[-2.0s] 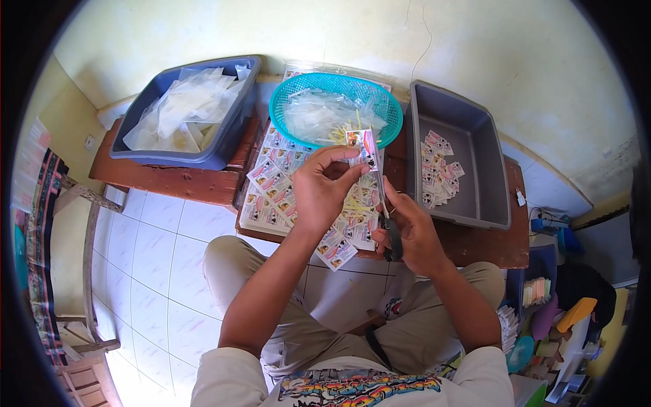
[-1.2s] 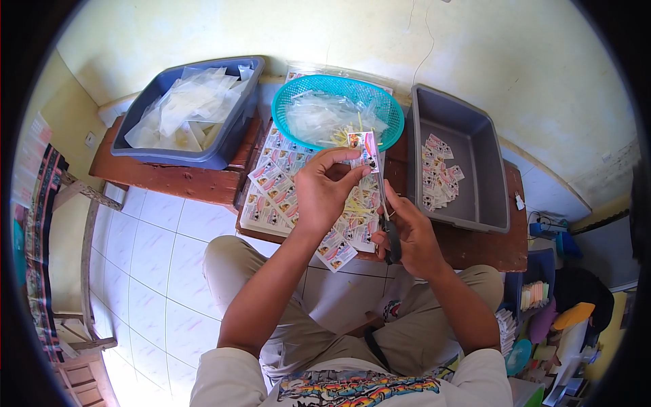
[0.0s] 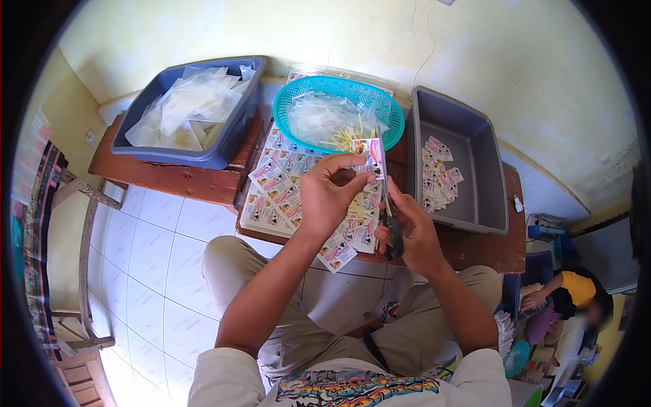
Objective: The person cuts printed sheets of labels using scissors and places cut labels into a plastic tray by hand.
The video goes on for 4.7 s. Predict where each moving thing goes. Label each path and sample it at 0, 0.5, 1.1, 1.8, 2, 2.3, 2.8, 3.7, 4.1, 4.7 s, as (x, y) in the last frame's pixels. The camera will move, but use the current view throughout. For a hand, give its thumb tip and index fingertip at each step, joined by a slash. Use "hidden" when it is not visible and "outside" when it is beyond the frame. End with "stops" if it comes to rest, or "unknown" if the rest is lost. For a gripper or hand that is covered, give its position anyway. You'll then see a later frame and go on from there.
black-handled scissors: (389, 208) (389, 208) (389, 207) (388, 206) (389, 205) (388, 207) (373, 220) (367, 223) (381, 235) (381, 235)
small pink and white printed label: (368, 160) (369, 160) (371, 163) (370, 165) (370, 166) (366, 163) (363, 166) (361, 169) (367, 182) (364, 190)
right hand: (372, 236)/(385, 180) (372, 235)/(386, 179) (373, 232)/(388, 177) (370, 230)/(387, 177) (371, 230)/(389, 176) (373, 230)/(387, 180) (375, 246)/(370, 209) (372, 241)/(369, 210) (393, 190)/(391, 169) (380, 195)/(377, 186)

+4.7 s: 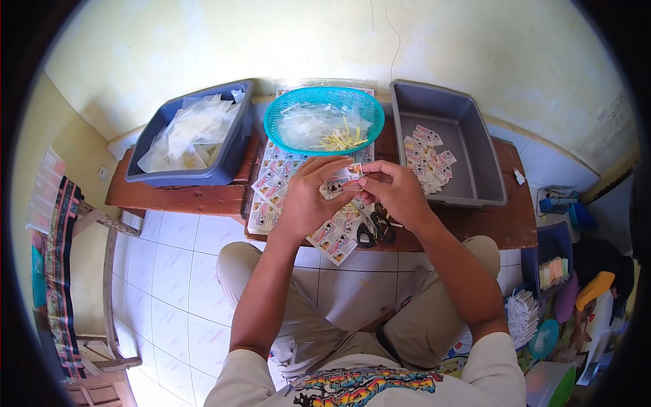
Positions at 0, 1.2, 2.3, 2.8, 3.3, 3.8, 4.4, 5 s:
black-handled scissors: (368, 218) (362, 219) (368, 203) (365, 203) stops
small pink and white printed label: (344, 178) (333, 185) (328, 174) (328, 164) (332, 165) (334, 165) (333, 165) hidden
left hand: (353, 192)/(352, 163) (337, 195)/(334, 171) (333, 187)/(328, 164) (332, 179)/(329, 155) (335, 181)/(334, 155) stops
right hand: (360, 181)/(358, 174) (364, 238)/(365, 206) (365, 230)/(367, 190) (366, 238)/(365, 183) (360, 231)/(359, 180) stops

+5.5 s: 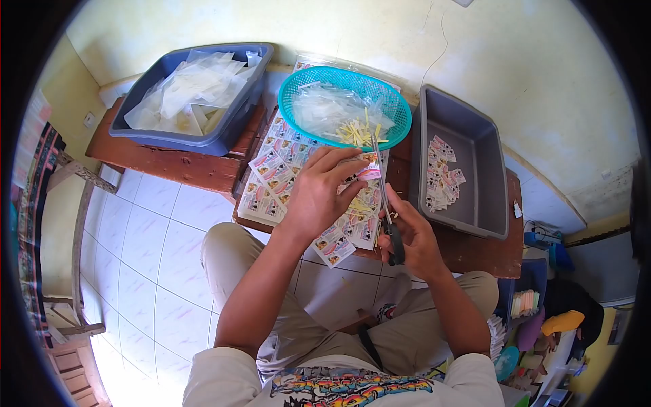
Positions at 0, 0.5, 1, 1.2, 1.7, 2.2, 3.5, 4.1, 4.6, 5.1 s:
black-handled scissors: (388, 211) (387, 210) (387, 209) (388, 209) (386, 209) (375, 216) stops
small pink and white printed label: hidden (361, 167) (361, 168) (362, 168) (359, 167) (358, 171) (382, 185) (374, 166) (367, 167) (365, 161)
right hand: (376, 242)/(385, 187) (374, 241)/(384, 186) (374, 239)/(385, 186) (375, 238)/(385, 185) (375, 234)/(385, 188) (377, 243)/(373, 209) (396, 190)/(396, 179) (388, 178)/(385, 177) (377, 177)/(376, 171) (378, 190)/(381, 178)

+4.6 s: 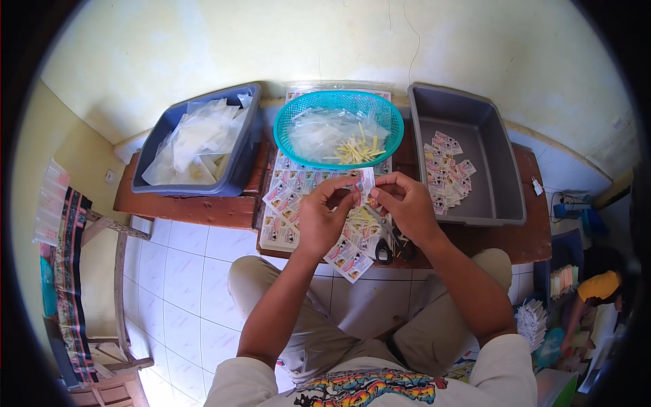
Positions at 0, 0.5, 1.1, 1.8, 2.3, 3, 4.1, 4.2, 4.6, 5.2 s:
small pink and white printed label: (361, 185) (359, 179) (354, 177) (351, 174) (352, 170) (356, 174) stops
left hand: (355, 196)/(355, 180) (354, 192)/(352, 177) (352, 188)/(348, 174) (354, 190)/(346, 172) (355, 185)/(346, 167) (361, 189)/(352, 172) stops
right hand: (372, 193)/(372, 187) (376, 204)/(379, 192) (387, 250)/(384, 218) (378, 257)/(382, 208) (374, 262)/(381, 203) (373, 259)/(380, 201) stops

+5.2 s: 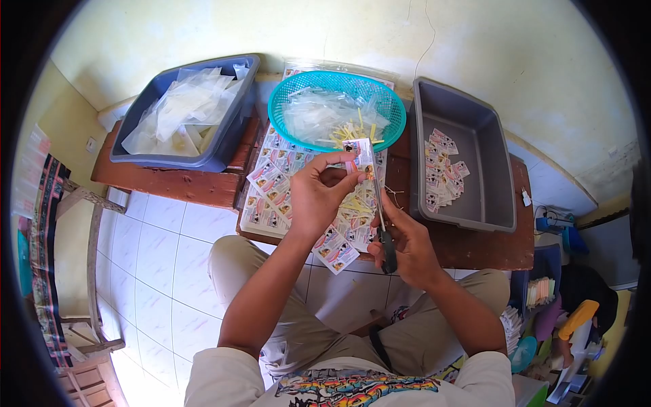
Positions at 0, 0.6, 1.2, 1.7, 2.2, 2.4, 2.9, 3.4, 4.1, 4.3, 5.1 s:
small pink and white printed label: (358, 160) (359, 160) (363, 164) (364, 165) (364, 165) (363, 165) (362, 164) (354, 163) (353, 169) (351, 174) (362, 189)
right hand: (366, 250)/(379, 190) (366, 251)/(380, 190) (369, 247)/(383, 188) (369, 245)/(384, 187) (368, 245)/(384, 187) (368, 245)/(383, 187) (366, 242)/(381, 184) (364, 237)/(376, 187) (377, 241)/(370, 207) (374, 242)/(369, 207) (377, 193)/(373, 180)

